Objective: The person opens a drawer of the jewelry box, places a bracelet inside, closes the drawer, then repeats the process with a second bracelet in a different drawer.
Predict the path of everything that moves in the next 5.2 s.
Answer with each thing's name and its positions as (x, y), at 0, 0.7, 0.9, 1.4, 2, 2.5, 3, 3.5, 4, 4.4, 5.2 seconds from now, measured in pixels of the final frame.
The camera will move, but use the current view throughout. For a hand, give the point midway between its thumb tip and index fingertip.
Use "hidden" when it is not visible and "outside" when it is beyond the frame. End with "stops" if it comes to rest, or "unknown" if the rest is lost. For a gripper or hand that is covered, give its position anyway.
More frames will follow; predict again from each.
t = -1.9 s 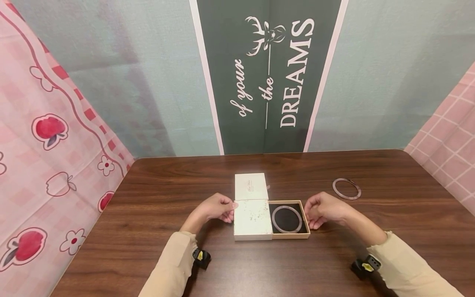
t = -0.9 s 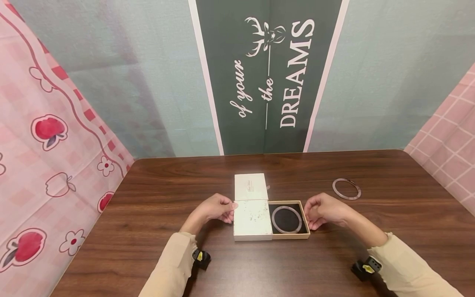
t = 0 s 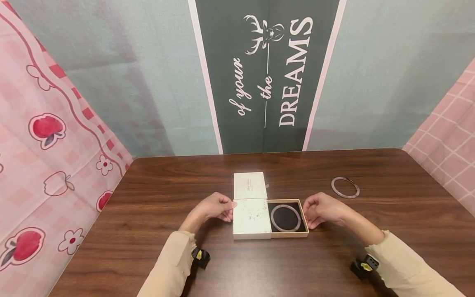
tan jewelry box drawer with black lining: (287, 219) (286, 218) (286, 218) (285, 218) (285, 217) (283, 217) (282, 216) (281, 217) (281, 217) (279, 217) (276, 217)
right hand: (311, 220) (311, 220) (311, 220) (309, 219) (307, 219) (304, 218) (304, 218) (303, 218) (300, 218) (297, 218) (291, 218)

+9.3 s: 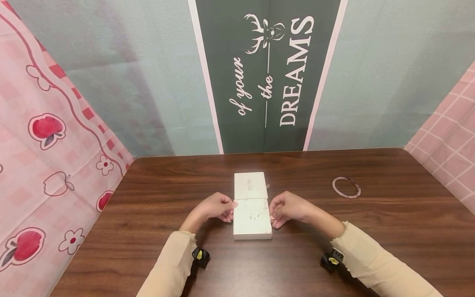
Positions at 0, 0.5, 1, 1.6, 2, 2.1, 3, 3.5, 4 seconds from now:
left hand: (239, 212) (239, 211) (235, 205) (232, 196) (234, 192) (234, 191) (238, 190) stops

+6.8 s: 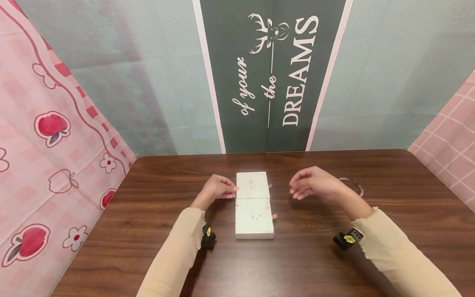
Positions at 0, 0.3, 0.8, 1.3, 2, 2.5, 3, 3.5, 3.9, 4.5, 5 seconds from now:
right hand: (296, 188) (291, 186) (286, 186) (281, 186) (276, 186) (275, 187) (276, 188) (279, 187) (283, 187) (286, 187) (290, 187)

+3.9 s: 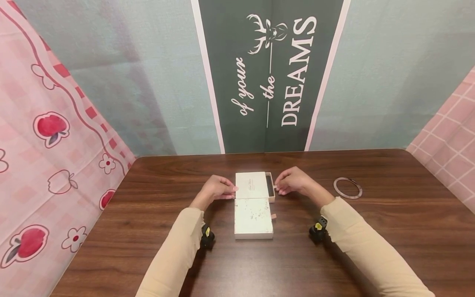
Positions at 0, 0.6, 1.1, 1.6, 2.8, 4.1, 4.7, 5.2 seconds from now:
tan jewelry box drawer with black lining: (270, 186) (272, 186) (273, 186) (276, 186) (280, 186) stops
right hand: (282, 187) (285, 187) (289, 187) (295, 187) (302, 186) (308, 187) stops

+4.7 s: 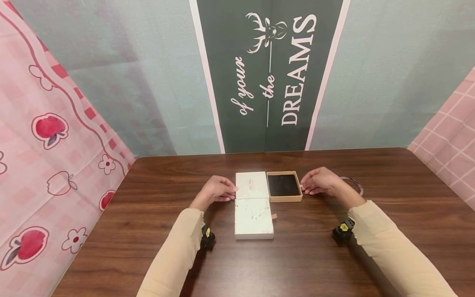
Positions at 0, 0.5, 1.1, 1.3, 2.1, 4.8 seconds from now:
right hand: (308, 186) (307, 186) (313, 179) (318, 175) (332, 171) (363, 185)

